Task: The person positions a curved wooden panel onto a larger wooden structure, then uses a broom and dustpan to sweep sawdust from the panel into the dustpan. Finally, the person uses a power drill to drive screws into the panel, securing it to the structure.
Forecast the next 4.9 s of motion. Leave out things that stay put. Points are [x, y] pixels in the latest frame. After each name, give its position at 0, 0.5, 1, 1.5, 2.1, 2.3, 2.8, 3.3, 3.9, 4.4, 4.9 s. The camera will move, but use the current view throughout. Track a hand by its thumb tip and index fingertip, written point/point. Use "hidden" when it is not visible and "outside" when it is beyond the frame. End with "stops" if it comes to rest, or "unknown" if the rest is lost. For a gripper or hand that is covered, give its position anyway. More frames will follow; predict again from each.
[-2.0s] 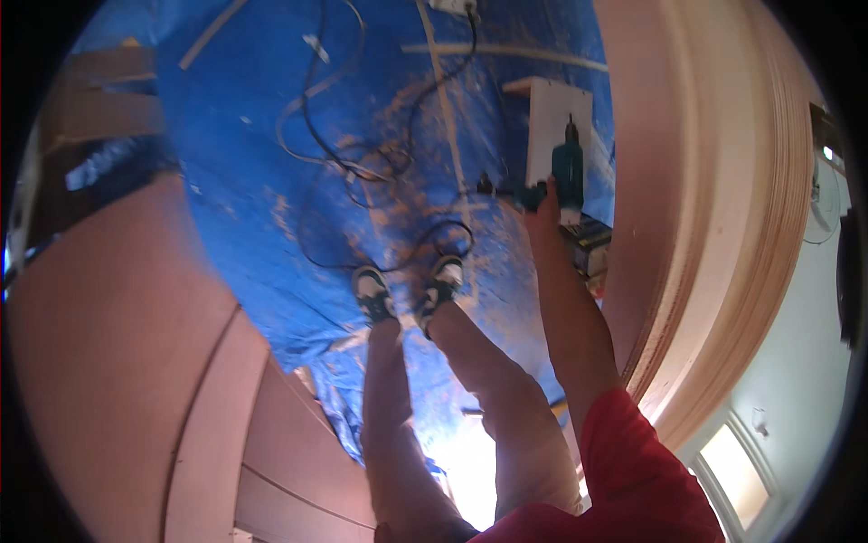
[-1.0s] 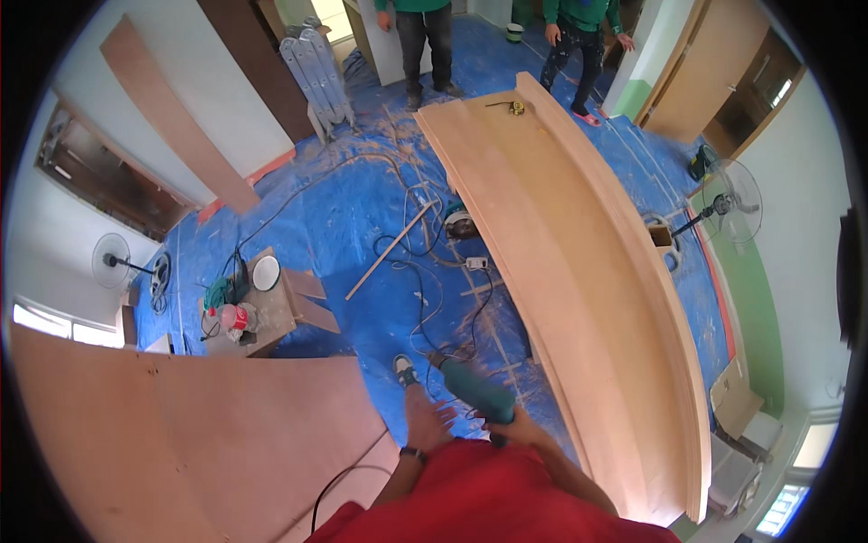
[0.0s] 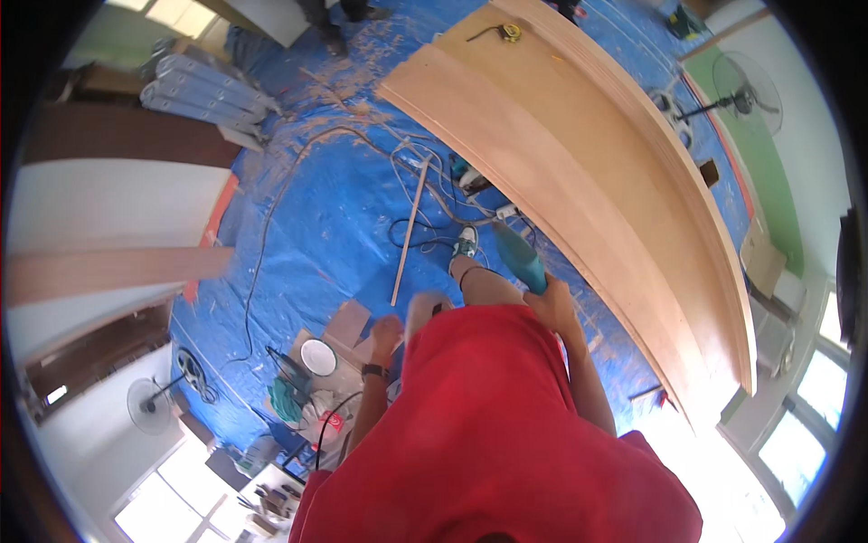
teal corded power drill: [519, 257] [509, 163] [430, 128] [413, 133] [408, 181] [411, 181] [420, 129] [443, 120] [446, 107] [447, 109] [442, 117]
left hand: [402, 321]/[402, 320] [468, 192]/[471, 199] [420, 167]/[424, 169] [412, 121]/[424, 105] [429, 124]/[451, 113] [429, 122]/[449, 107] [410, 99]/[399, 83] [409, 86]/[402, 90] [413, 82]/[410, 91] stops
right hand: [530, 292]/[535, 283] [510, 195]/[505, 187] [400, 148]/[409, 152] [384, 147]/[405, 148] [376, 191]/[380, 199] [378, 192]/[383, 200] [395, 142]/[402, 150] [421, 129]/[423, 136] [426, 113]/[424, 123] [426, 118]/[427, 128] [425, 125]/[425, 136]

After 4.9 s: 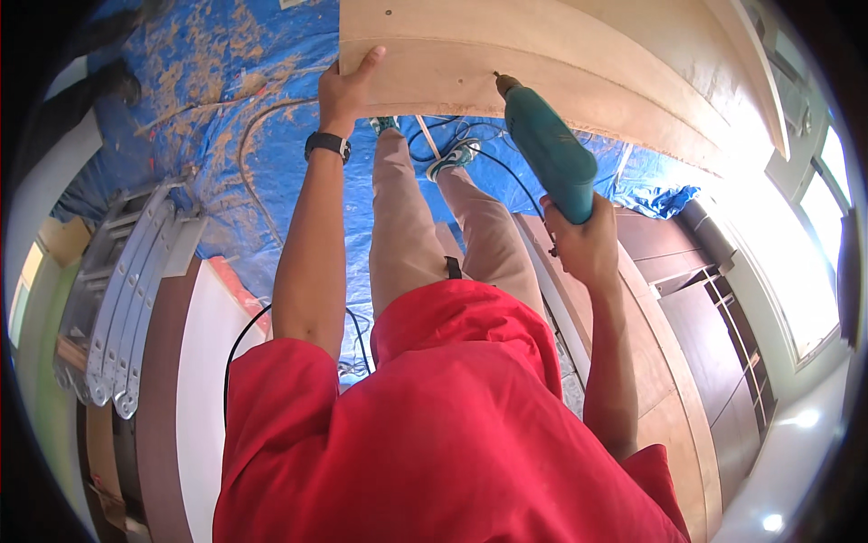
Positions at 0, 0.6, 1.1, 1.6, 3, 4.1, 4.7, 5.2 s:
teal corded power drill: [551, 149] [576, 139] [579, 142] [570, 154] [569, 150] [574, 144] [596, 159] [631, 238]
left hand: [383, 52]/[371, 58] [383, 51]/[368, 56] [382, 48]/[367, 54] [380, 50]/[363, 56] [384, 51]/[367, 57] [387, 52]/[370, 56] [384, 50]/[368, 55] [364, 53]/[342, 52]
right hand: [557, 204]/[556, 209] [573, 187]/[570, 194] [579, 197]/[572, 196] [567, 212]/[557, 205] [566, 213]/[554, 202] [567, 203]/[563, 205] [592, 220]/[584, 217] [622, 292]/[616, 286]

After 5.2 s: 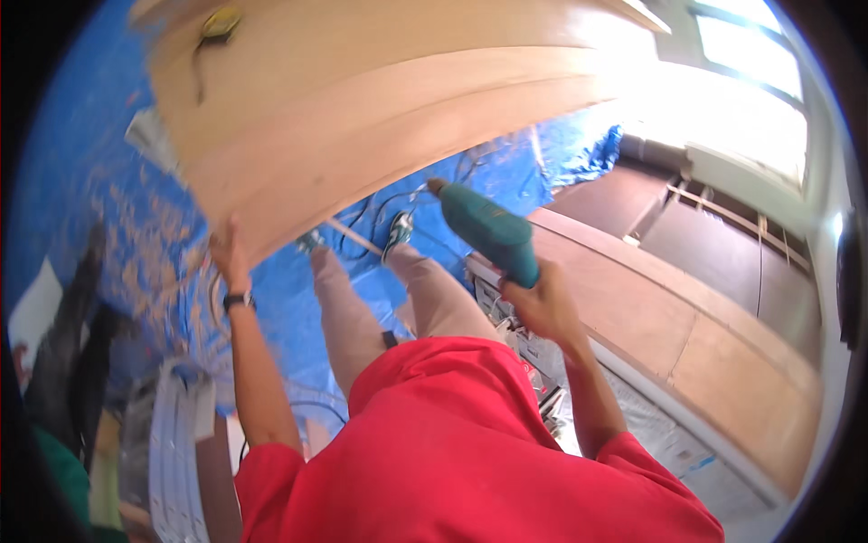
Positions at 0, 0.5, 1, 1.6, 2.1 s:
teal corded power drill: [490, 231] [608, 222] [624, 173] [603, 126] [605, 125]
left hand: [235, 217]/[226, 220] [287, 228]/[254, 250] [517, 114]/[487, 79] [520, 114]/[482, 88] [505, 113]/[488, 119]
right hand: [509, 282]/[507, 279] [608, 255]/[601, 250] [626, 197]/[623, 198] [612, 148]/[605, 146] [616, 147]/[609, 148]

